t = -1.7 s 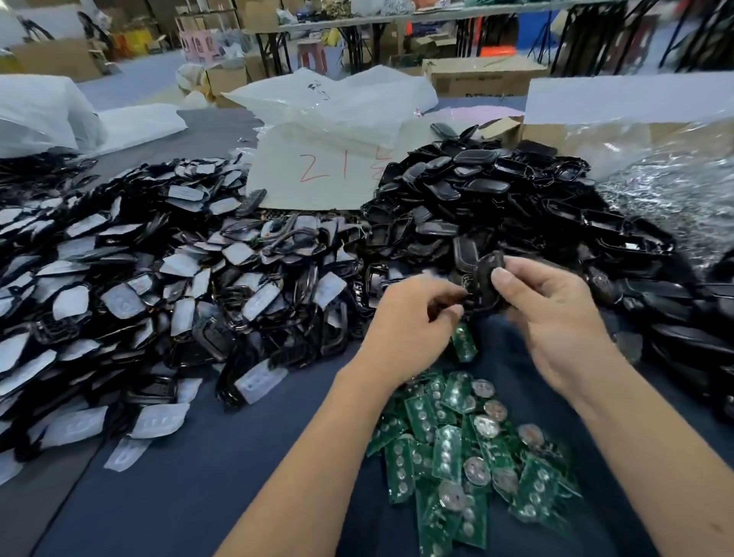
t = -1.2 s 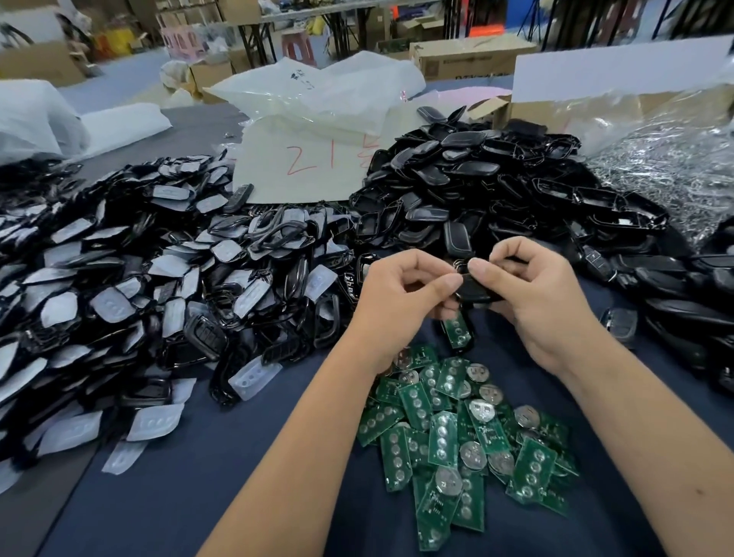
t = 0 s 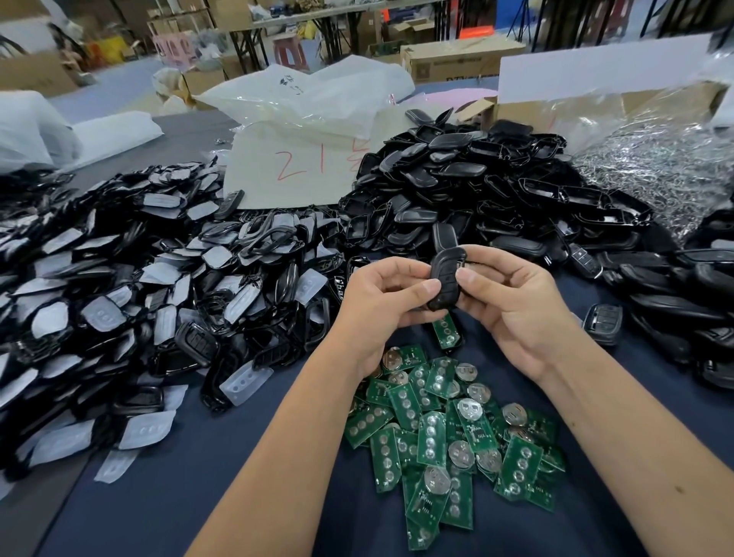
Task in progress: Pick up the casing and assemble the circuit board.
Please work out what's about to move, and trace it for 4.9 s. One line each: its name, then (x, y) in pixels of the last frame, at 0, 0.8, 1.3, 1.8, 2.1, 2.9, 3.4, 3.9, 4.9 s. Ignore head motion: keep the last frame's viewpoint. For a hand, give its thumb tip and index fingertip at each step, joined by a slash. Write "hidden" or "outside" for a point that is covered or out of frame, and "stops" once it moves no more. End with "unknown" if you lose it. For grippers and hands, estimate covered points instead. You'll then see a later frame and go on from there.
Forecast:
black key fob button cover: (445, 277) (439, 271) (444, 272) (457, 260) (469, 265) (463, 275) (456, 281) (448, 275) (449, 283)
black casing with fitted circuit board: (446, 333) (446, 333) (446, 333) (446, 333) (446, 333) (417, 283) (421, 280) (435, 292) (446, 292)
left hand: (434, 289)/(433, 280) (430, 279)/(434, 281) (434, 273)/(436, 283) (438, 281)/(432, 288) (451, 291)/(429, 284) (414, 281)/(403, 269) (419, 286)/(412, 260) (439, 291)/(449, 278) (439, 298)/(435, 281)
right hand: (464, 274)/(454, 253) (456, 279)/(451, 256) (461, 281)/(449, 254) (447, 268)/(444, 264) (477, 254)/(469, 248) (479, 265)/(455, 259) (466, 271)/(451, 264) (453, 276)/(452, 271) (458, 280)/(450, 270)

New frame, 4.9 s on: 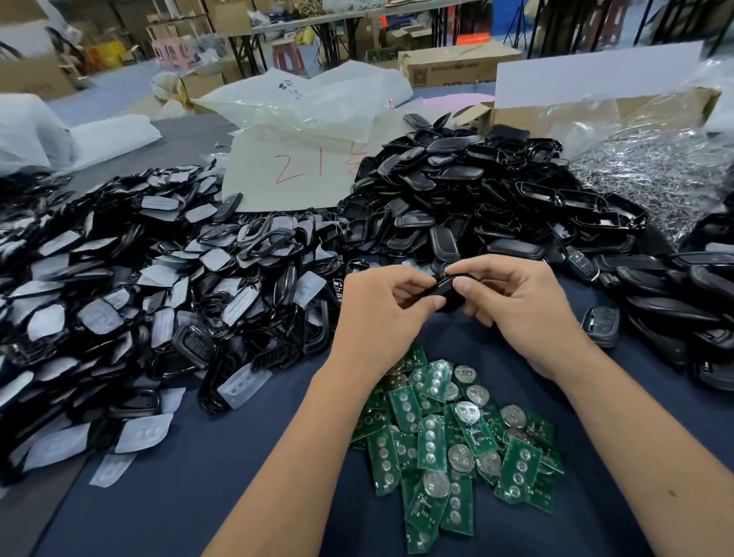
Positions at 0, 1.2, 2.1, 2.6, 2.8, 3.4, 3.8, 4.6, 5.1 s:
black key fob button cover: (447, 285) (454, 281) (443, 294) (442, 273) (422, 273) (429, 282) (438, 283) (619, 298) hidden
black casing with fitted circuit board: (445, 294) (452, 290) (442, 299) (439, 279) (424, 280) (429, 290) (438, 290) (624, 305) hidden
left hand: (438, 300)/(433, 283) (434, 296)/(431, 284) (435, 310)/(432, 289) (438, 302)/(423, 265) (437, 292)/(421, 273) (445, 302)/(434, 283) (427, 293)/(404, 277) (605, 325)/(604, 313) (422, 254)/(424, 241)
right hand: (457, 283)/(449, 272) (456, 289)/(452, 268) (439, 308)/(441, 292) (443, 287)/(445, 255) (459, 263)/(447, 279) (455, 265)/(464, 306) (450, 279)/(461, 299) (590, 263)/(599, 269) (519, 301)/(525, 302)

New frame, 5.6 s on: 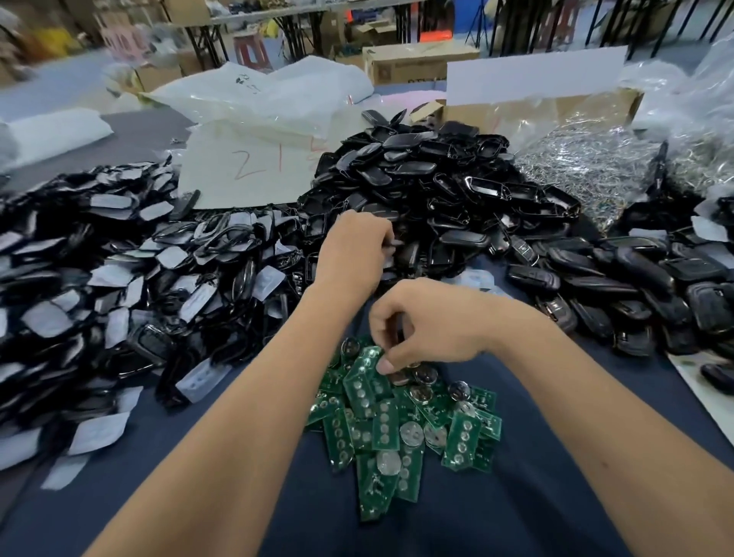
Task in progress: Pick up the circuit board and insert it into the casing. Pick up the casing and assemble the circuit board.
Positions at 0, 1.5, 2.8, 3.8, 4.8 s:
black key fob back casing: hidden (377, 287) (374, 285) (204, 226) (384, 315)
green circuit board: hidden (385, 275) (379, 283) (213, 226) (384, 314)
left hand: (379, 242)/(384, 238) (362, 279)/(377, 277) (377, 291)/(378, 276) (205, 218)/(208, 199) (397, 279)/(386, 273)
right hand: (378, 368)/(388, 352) (393, 269)/(401, 268) (384, 286)/(402, 286) (256, 258)/(264, 242) (432, 235)/(415, 227)

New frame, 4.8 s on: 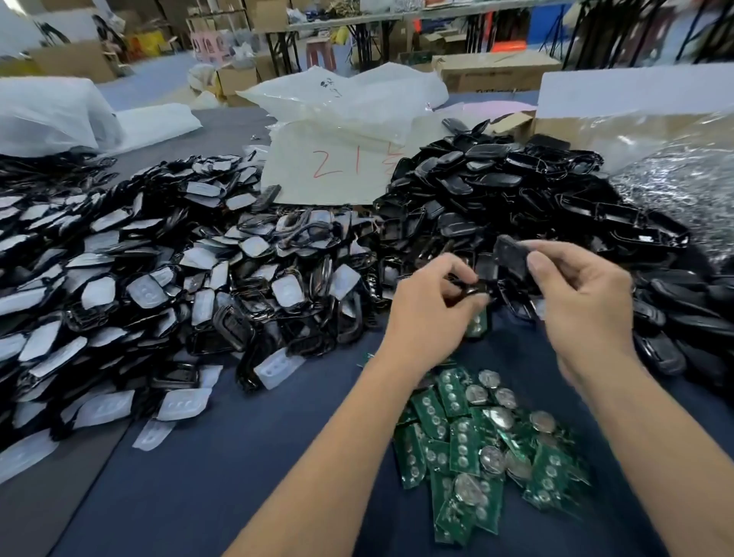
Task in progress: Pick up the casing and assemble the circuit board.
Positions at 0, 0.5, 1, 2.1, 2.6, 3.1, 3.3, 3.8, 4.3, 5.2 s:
black key fob back casing: (475, 324) (475, 324) (475, 324) (475, 324) (475, 324) (475, 327) (480, 322) (449, 286) (454, 284) (482, 290)
green circuit board: (475, 324) (475, 324) (475, 324) (475, 324) (475, 324) (479, 321) (480, 320) (449, 283) (454, 282) hidden
black key fob button cover: (513, 257) (488, 304) (492, 276) (484, 284) (493, 265) (519, 275) (517, 272) (487, 287) (485, 290) (493, 280)
left hand: (484, 294)/(474, 287) (475, 290)/(478, 291) (474, 289)/(471, 277) (471, 290)/(477, 284) (477, 283)/(488, 275) (487, 317)/(463, 308) (484, 318)/(463, 310) (450, 290)/(437, 284) (455, 288)/(444, 288) (491, 299)/(489, 295)
right hand: (532, 253)/(517, 243) (494, 280)/(514, 255) (509, 280)/(513, 256) (503, 290)/(501, 271) (491, 274)/(495, 265) (532, 266)/(520, 257) (534, 265)/(518, 254) (508, 281)/(486, 267) (503, 282)/(483, 272) (489, 279)/(496, 266)

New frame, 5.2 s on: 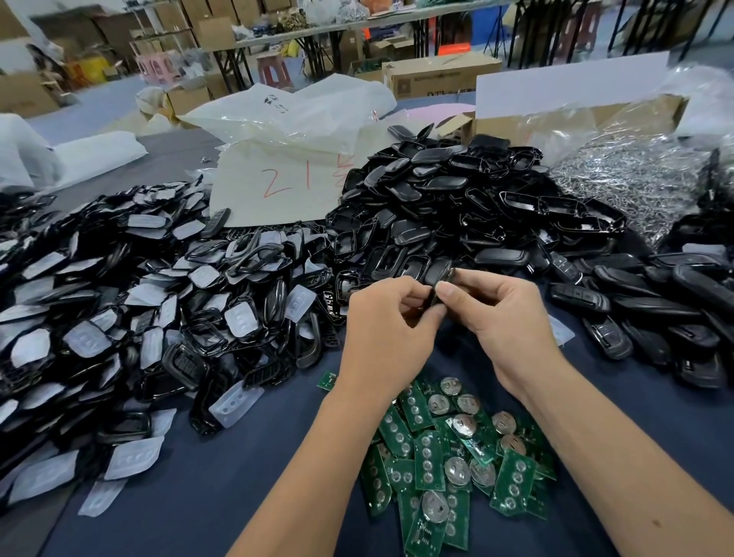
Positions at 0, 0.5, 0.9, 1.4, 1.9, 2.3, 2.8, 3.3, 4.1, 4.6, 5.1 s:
black key fob back casing: (428, 299) (433, 295) (429, 318) (425, 307) (428, 311) (428, 305) (431, 304) (442, 305) (421, 293) (422, 299) (418, 295)
black key fob button cover: (440, 286) (439, 283) (429, 310) (425, 299) (428, 304) (428, 297) (431, 296) (442, 297) (419, 285) (422, 293) (417, 288)
left hand: (441, 305)/(439, 301) (437, 318)/(423, 310) (411, 304)/(422, 306) (397, 278)/(418, 290) (406, 298)/(417, 292) (413, 299)/(418, 287) (414, 302)/(415, 289) (416, 308)/(420, 294) (432, 310)/(414, 287) (441, 318)/(424, 298) (425, 308)/(394, 287)
right hand: (436, 285)/(441, 271) (428, 294)/(440, 268) (427, 334)/(418, 285) (430, 319)/(425, 281) (432, 323)/(425, 284) (444, 296)/(433, 284) (445, 295)/(438, 281) (437, 306)/(438, 291) (446, 277)/(439, 288) (446, 283)/(446, 311) (435, 293)/(439, 300)

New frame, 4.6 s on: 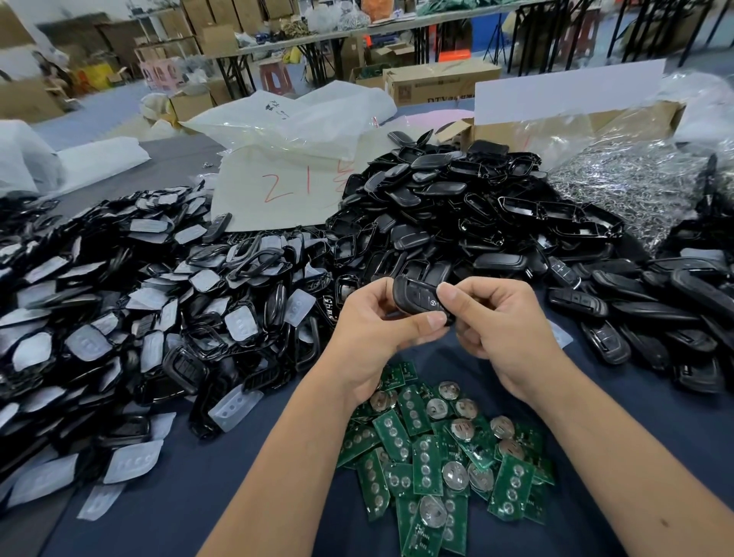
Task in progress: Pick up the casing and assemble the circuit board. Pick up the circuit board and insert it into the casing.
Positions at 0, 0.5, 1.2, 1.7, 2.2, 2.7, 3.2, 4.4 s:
black key fob back casing: (421, 303) (416, 299) (445, 293) (610, 257) (611, 273) hidden hidden hidden
black key fob button cover: (421, 297) (416, 292) (443, 288) (611, 251) (612, 270) hidden hidden hidden
left hand: (439, 323)/(423, 303) (424, 313)/(394, 292) (439, 302)/(419, 306) (559, 290)/(567, 304) (540, 275)/(552, 280) (488, 273)/(500, 250) (391, 242)/(403, 239) (420, 327)/(445, 299)
right hand: (444, 288)/(445, 316) (434, 298)/(438, 305) (459, 274)/(456, 279) (599, 240)/(611, 235) (595, 267)/(605, 258) (530, 247)/(528, 249) (421, 314)/(435, 324) (467, 281)/(476, 273)

